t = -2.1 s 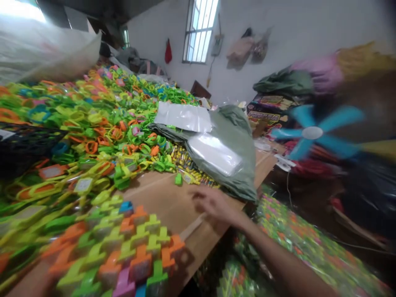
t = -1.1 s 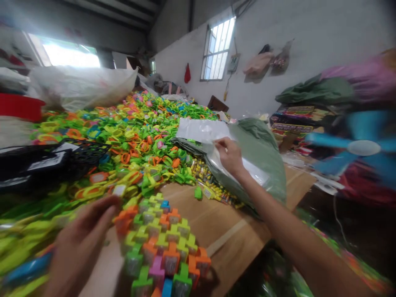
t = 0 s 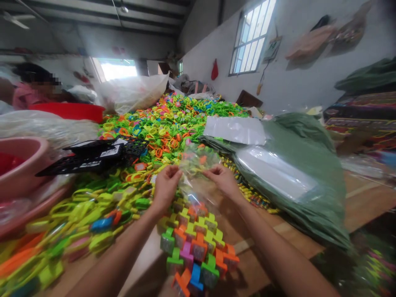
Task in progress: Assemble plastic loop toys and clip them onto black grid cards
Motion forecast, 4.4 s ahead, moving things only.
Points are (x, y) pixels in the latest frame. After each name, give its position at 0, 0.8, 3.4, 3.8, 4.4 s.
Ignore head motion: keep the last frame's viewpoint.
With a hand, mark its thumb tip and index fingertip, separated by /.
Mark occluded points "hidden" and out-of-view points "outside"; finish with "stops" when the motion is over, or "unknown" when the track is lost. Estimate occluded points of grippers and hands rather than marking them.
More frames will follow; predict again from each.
grid card filled with colorful toys: (195, 243) (195, 243) hidden outside outside
clear plastic bag: (197, 175) (184, 186) hidden (176, 272) (170, 244)
left hand: (184, 170)/(179, 168) (173, 168)/(188, 155) unknown
right hand: (201, 170)/(209, 175) (183, 168)/(181, 168) unknown

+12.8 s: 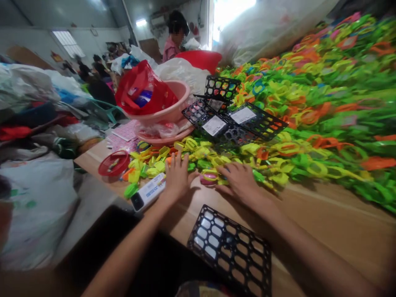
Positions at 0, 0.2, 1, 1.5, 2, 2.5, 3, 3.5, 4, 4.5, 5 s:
black grid card: (230, 249) (230, 249) (230, 249) (234, 248) (234, 241) (238, 237) (236, 231) (231, 239) (237, 242) (236, 227) (252, 247)
yellow loop toy: hidden hidden (222, 192) (222, 192) (237, 200) (207, 211) (192, 223) (191, 226) (197, 224) (192, 220) (200, 224)
orange loop toy: hidden hidden (225, 174) (225, 174) (225, 174) (225, 174) (225, 174) (225, 173) (215, 206) (203, 213) (219, 220)
left hand: (196, 172)/(189, 157) (220, 177)/(214, 163) (213, 189)/(214, 172) (210, 208)/(212, 198) (210, 234)/(207, 204) (210, 241)/(200, 200) (208, 241)/(202, 203) (209, 249)/(190, 196) (196, 216)/(202, 200) (207, 222)/(205, 200) (217, 222)/(219, 213)
right hand: (217, 184)/(217, 169) (246, 187)/(247, 173) (267, 203)/(257, 198) (243, 192)/(238, 193) (237, 185)/(236, 187) (201, 225)/(197, 224) (198, 229)/(191, 233) (219, 187)/(219, 186) (207, 220)/(205, 221) (207, 224)/(201, 224) (322, 209)/(316, 206)

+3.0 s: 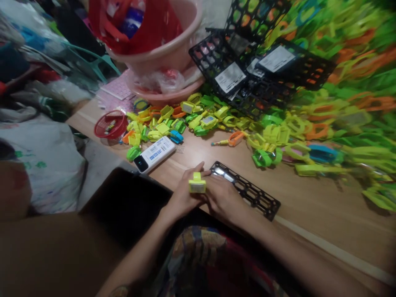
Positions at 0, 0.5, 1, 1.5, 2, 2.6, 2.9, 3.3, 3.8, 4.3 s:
black grid card: (241, 192) (237, 199) (244, 202) (244, 189) (261, 206) (261, 217) (262, 211) (268, 214) (270, 216) (263, 218)
yellow loop toy: (197, 184) (197, 187) (205, 186) (200, 182) (208, 186) (213, 192) (214, 191) (216, 192) hidden hidden
orange loop toy: (236, 138) (237, 137) (226, 169) (214, 176) (234, 183) (238, 185) (238, 184) (240, 187) (235, 187) (237, 185)
yellow loop toy: hidden (319, 169) (319, 169) (319, 169) (321, 168) (242, 168) (235, 177) (241, 181) (242, 180) (239, 179)
pink loop toy: (296, 153) (296, 153) (296, 153) (296, 153) (296, 153) (296, 153) (296, 153) (296, 153) (323, 149) (255, 170)
left hand: (214, 200)/(209, 167) (216, 207)/(197, 159) (206, 178)/(213, 164) (217, 184)/(217, 163) (229, 184)/(232, 177) (239, 187)/(236, 159) (237, 189)/(238, 160) (239, 191)/(243, 171) (249, 187)/(249, 173) (246, 186)/(239, 158)
right hand: (204, 190)/(197, 193) (228, 152)/(227, 151) (214, 183)/(212, 183) (214, 186)/(208, 186) (340, 175)/(334, 172) (241, 182)/(236, 181) (235, 188)/(227, 188) (281, 171)/(282, 170) (319, 170)/(317, 166) (248, 179)/(242, 178)

